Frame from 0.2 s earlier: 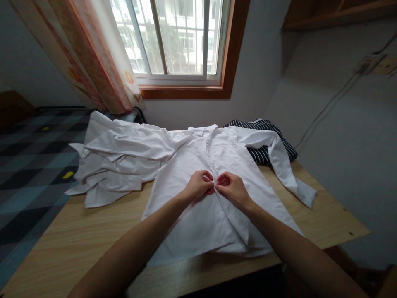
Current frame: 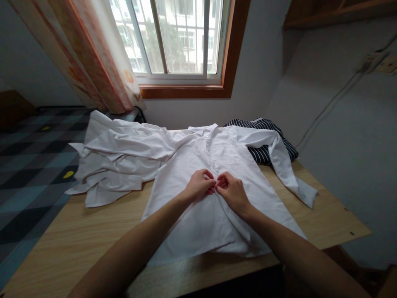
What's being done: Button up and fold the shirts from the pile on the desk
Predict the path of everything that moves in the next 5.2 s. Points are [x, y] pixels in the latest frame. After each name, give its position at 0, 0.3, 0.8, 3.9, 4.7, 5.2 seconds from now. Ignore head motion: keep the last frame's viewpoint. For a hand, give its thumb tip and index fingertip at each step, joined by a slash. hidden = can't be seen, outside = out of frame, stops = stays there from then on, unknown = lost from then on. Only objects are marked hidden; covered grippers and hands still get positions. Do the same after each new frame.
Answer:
left hand: [216, 184]/[214, 179] [214, 186]/[213, 181] [212, 184]/[211, 183] [78, 113]/[64, 101] [164, 165]/[176, 153] [164, 174]/[159, 172]
right hand: [217, 186]/[217, 182] [218, 187]/[216, 182] [218, 183]/[219, 178] [262, 231]/[253, 215] [223, 179]/[228, 144] [206, 147]/[207, 146]

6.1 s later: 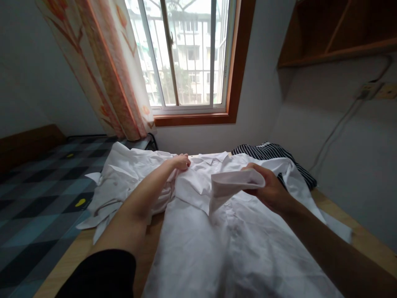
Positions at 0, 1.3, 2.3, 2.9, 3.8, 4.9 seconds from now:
white button-up shirt: [226, 211] [225, 206] [221, 208] [217, 209] [216, 214] [220, 216]
left hand: [185, 169]/[188, 169] [181, 158]/[184, 152] [174, 159]/[172, 162] [173, 157]/[170, 161] [185, 190]/[188, 178] [192, 287]/[206, 233]
right hand: [242, 189]/[246, 181] [235, 269]/[236, 278] [223, 272]/[218, 275] [215, 286]/[212, 281] [229, 227]/[225, 206] [237, 198]/[234, 186]

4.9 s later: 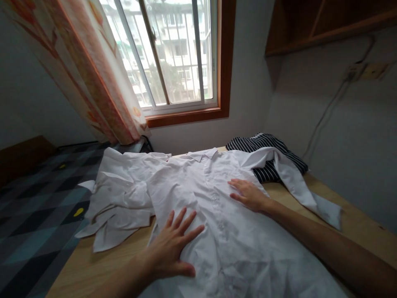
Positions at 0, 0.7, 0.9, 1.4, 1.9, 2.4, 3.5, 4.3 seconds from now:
white button-up shirt: [217, 210] [210, 208] [209, 209] [220, 209] [221, 211] [225, 210] [219, 211] [218, 207]
left hand: [194, 280]/[204, 229] [238, 193]/[235, 193] [233, 192]/[230, 194] [249, 193]/[254, 202] [279, 244]/[269, 239] [263, 203]/[254, 208] [191, 161]/[186, 168] [248, 235]/[247, 240]
right hand: [232, 191]/[230, 180] [305, 192]/[313, 187] [322, 194]/[324, 194] [258, 261]/[260, 267] [281, 178]/[283, 177] [262, 191]/[258, 173] [258, 155]/[256, 151] [256, 154]/[253, 156]

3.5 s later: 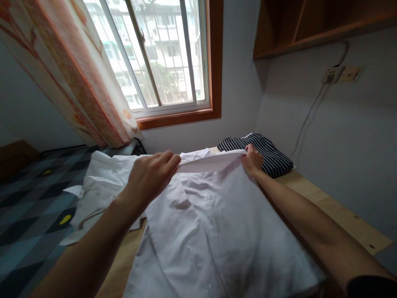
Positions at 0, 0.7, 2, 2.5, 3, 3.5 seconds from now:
white button-up shirt: [208, 210] [206, 206] [204, 204] stops
left hand: [177, 163]/[172, 170] [231, 231]/[231, 236] unknown
right hand: [246, 154]/[245, 150] [244, 153]/[242, 156] [230, 140]/[229, 141] [229, 155]/[225, 145] [231, 156]/[234, 155] [237, 153]/[240, 155]

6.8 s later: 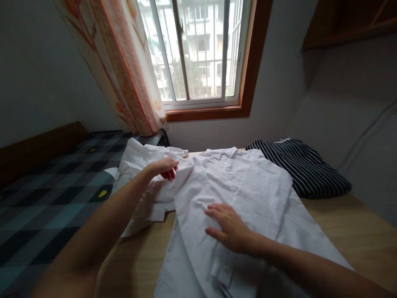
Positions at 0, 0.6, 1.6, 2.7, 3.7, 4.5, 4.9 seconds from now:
white button-up shirt: [233, 214] [234, 207] [231, 207] [224, 211] [229, 218] [227, 213] [228, 212]
left hand: [178, 166]/[177, 171] [176, 174]/[178, 175] [154, 178]/[157, 178] [198, 163]/[193, 156] outside outside [247, 288]/[259, 285]
right hand: [205, 225]/[203, 210] [191, 158]/[193, 156] [188, 162]/[190, 152] unknown

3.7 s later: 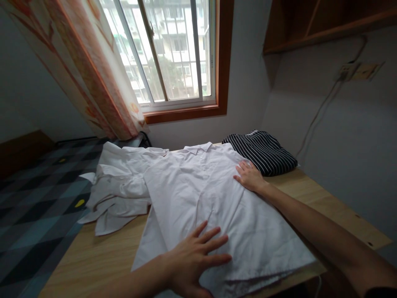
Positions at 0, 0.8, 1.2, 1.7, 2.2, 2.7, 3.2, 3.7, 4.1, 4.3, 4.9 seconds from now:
left hand: outside/[231, 254] [203, 266]/[214, 258] [211, 244]/[220, 241] [203, 258]/[207, 260] unknown
right hand: [235, 176]/[236, 167] [247, 163]/[244, 163] [261, 158]/[258, 159] [241, 152]/[244, 150] [238, 148]/[237, 146] [228, 155]/[232, 148] [233, 158]/[236, 151] unknown

